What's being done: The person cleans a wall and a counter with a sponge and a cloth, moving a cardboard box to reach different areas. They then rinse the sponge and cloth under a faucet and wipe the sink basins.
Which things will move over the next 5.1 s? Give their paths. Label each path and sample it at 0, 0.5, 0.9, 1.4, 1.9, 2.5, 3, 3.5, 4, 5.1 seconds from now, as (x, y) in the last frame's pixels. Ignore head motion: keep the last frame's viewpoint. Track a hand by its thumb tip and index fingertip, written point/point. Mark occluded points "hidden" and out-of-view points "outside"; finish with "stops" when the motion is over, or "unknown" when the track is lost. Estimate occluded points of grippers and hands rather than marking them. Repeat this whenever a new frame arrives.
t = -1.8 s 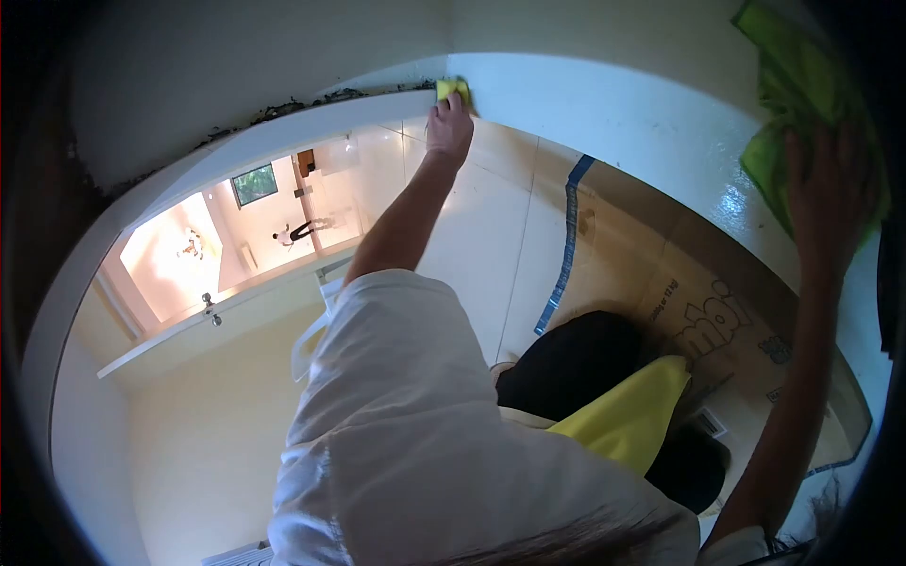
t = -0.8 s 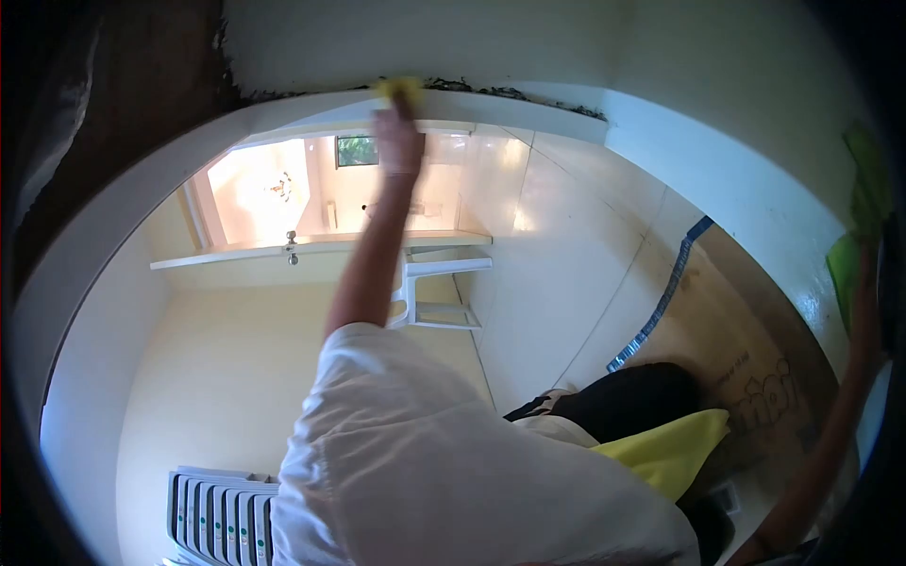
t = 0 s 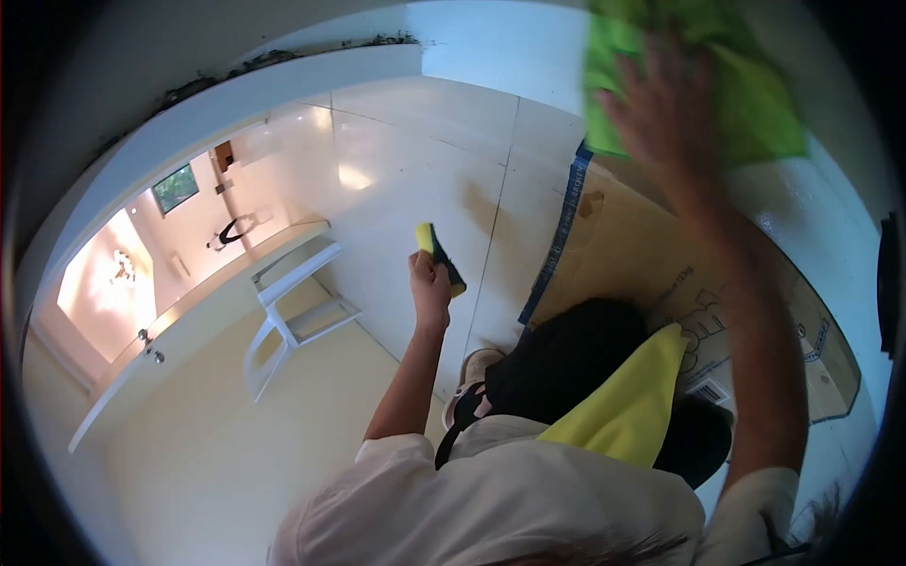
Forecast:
yellow and green sponge: (440, 259) (428, 289) (537, 277) (715, 362) (825, 418) hidden hidden hidden hidden hidden
green cleaning cloth: (687, 78) (499, 34) (847, 271) hidden (767, 532) (739, 558) (753, 549) hidden hidden hidden
left hand: (439, 262)/(439, 253) (428, 295)/(428, 288) (538, 283)/(540, 276) (708, 368)/(732, 345) (814, 424)/(832, 415) unknown
right hand: (609, 83)/(627, 45) (453, 65)/(457, 35) (857, 276)/(872, 261) unknown

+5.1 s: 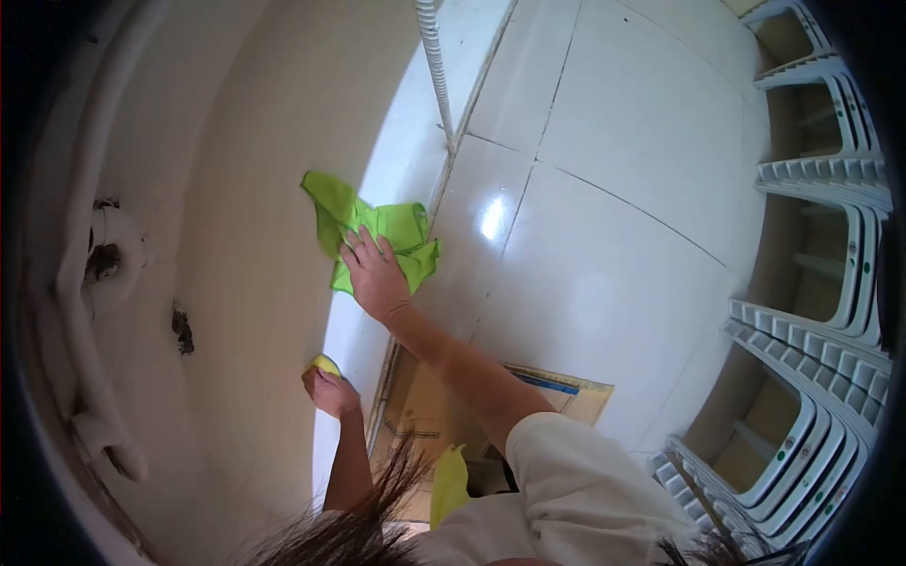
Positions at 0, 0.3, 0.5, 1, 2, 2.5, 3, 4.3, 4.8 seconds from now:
yellow and green sponge: (326, 368) (325, 368) (327, 369) (327, 377) (333, 397) (332, 396) (332, 395) (340, 390) (381, 555)
flattened cardboard box: (460, 432) (460, 432) (460, 432) (460, 432) (460, 432) (463, 427) (464, 430) (477, 426) (507, 507)
left hand: (322, 364)/(319, 362) (321, 366)/(316, 365) (323, 366)/(320, 364) (338, 368)/(320, 366) (347, 395)/(330, 392) (349, 394)/(330, 391) (345, 391)/(325, 392) (335, 384)/(323, 379) (379, 552)/(370, 545)
right hand: (357, 262)/(349, 241) (405, 368)/(409, 361) (484, 405)/(490, 406) (489, 400)/(493, 405) (498, 391)/(500, 393) (523, 379)/(532, 366) (527, 387)/(530, 368) (522, 379)/(532, 356) (594, 560)/(595, 547)

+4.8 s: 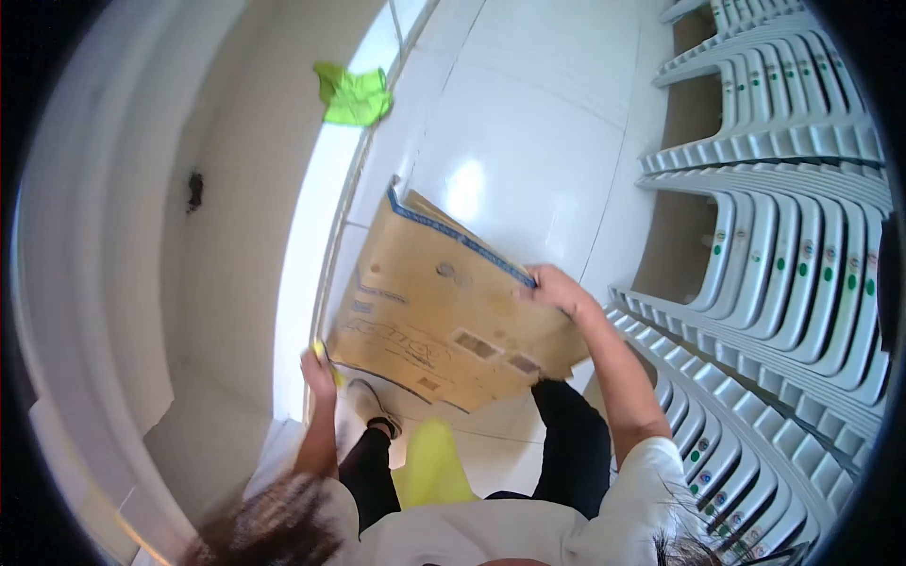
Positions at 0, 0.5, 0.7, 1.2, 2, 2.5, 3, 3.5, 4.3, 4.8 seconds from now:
yellow and green sponge: (324, 358) (292, 501) (315, 565) (289, 394) (295, 168) (427, 277) (417, 295) (408, 312) (443, 46) (367, 18)
green cleaning cloth: (355, 96) (355, 96) (355, 96) (355, 96) (355, 96) (355, 96) (352, 96) (443, 39) (712, 32) (733, 20)
flattened cardboard box: (446, 311) (614, 222) (655, 184) (710, 134) (613, 11) (526, 24) stops
left hand: (322, 352)/(315, 345) (289, 495)/(279, 491) (311, 558)/(301, 558) (283, 389)/(277, 379) (287, 143)/(275, 151) (408, 257)/(392, 254) (423, 334)/(411, 341) (393, 280)/(384, 279) (433, 29)/(415, 35) (368, 1)/(352, 15)
right hand: (519, 291)/(517, 282) (747, 271)/(742, 262) (763, 221)/(757, 214) (822, 117)/(819, 116) outside outside (370, 95)/(365, 91) outside (720, 11)/(720, 16) outside/(738, 1)

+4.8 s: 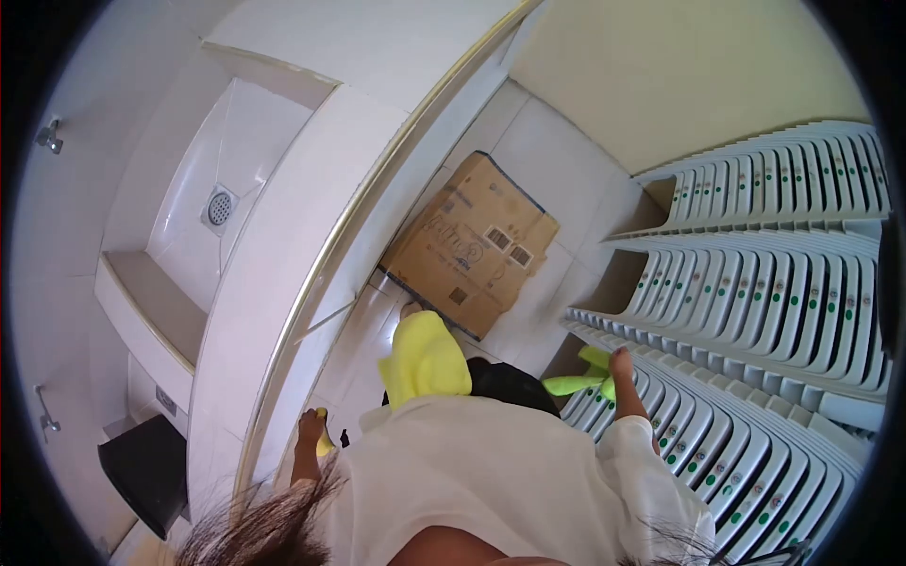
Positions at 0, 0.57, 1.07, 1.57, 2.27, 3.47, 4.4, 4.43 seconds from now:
yellow and green sponge: (323, 432) (344, 413) (430, 435) (423, 418) (458, 412) (432, 495) (347, 278) (347, 275)
green cleaning cloth: (586, 375) (599, 321) (626, 258) (582, 182) (502, 158) (406, 200) (355, 245) (357, 243)
left hand: (322, 412)/(316, 412) (341, 393)/(335, 394) (420, 425)/(414, 427) (420, 413)/(414, 417) (453, 430)/(449, 425) (433, 505)/(427, 499) (353, 279)/(347, 279) (352, 276)/(346, 277)
right hand: (615, 346)/(616, 347) (623, 290)/(624, 294) (630, 249)/(628, 252) (592, 169)/(590, 166) (493, 153)/(483, 141) (383, 209)/(387, 203) (356, 260)/(343, 251) (359, 253)/(346, 244)

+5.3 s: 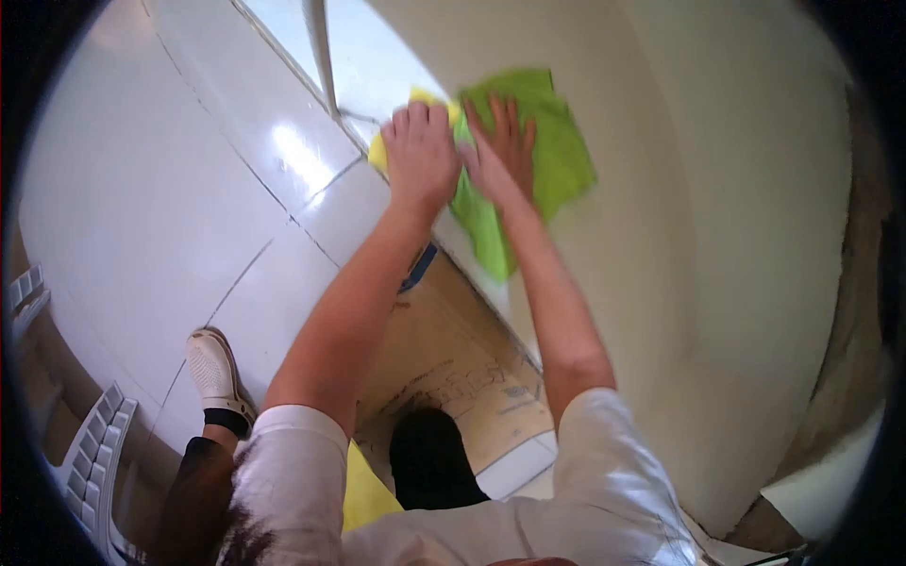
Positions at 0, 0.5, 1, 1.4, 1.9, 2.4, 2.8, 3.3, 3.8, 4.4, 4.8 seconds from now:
yellow and green sponge: (415, 127) (396, 111) (378, 96) (388, 88) (498, 220) (560, 308) (586, 349) (527, 263) (361, 151) (417, 178) (566, 342)
green cleaning cloth: (521, 158) (597, 178) (636, 190) (676, 251) (627, 249) (522, 247) (613, 351) (574, 319) (433, 94) (456, 196) (591, 369)

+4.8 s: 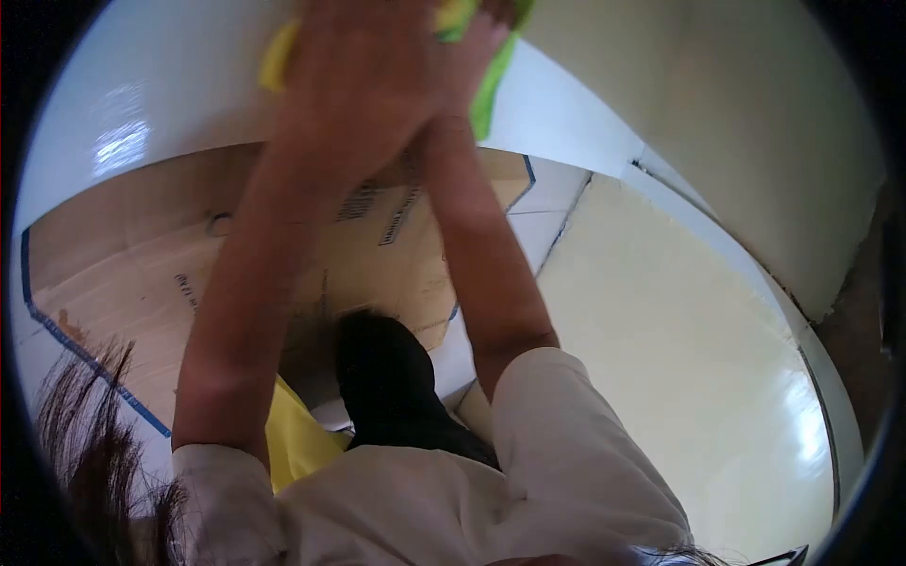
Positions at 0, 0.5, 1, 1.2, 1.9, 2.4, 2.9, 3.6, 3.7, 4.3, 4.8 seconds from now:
yellow and green sponge: (304, 42) (498, 46) (507, 40) outside hidden hidden hidden hidden hidden hidden hidden
green cleaning cloth: (488, 57) (612, 115) (593, 113) (502, 62) (622, 112) (645, 83) outside (652, 61) (653, 28) (649, 69) (662, 10)
left hand: (420, 26)/outside (565, 76)/(572, 60) (549, 67)/(563, 49) outside unknown
right hand: (394, 1)/outside (618, 109)/(632, 96) (578, 94)/(602, 82) (417, 73)/(461, 15) (640, 91)/(650, 104) (666, 60)/(668, 91) outside (650, 39)/(658, 36) (643, 3)/outside (657, 57)/(670, 66) outside

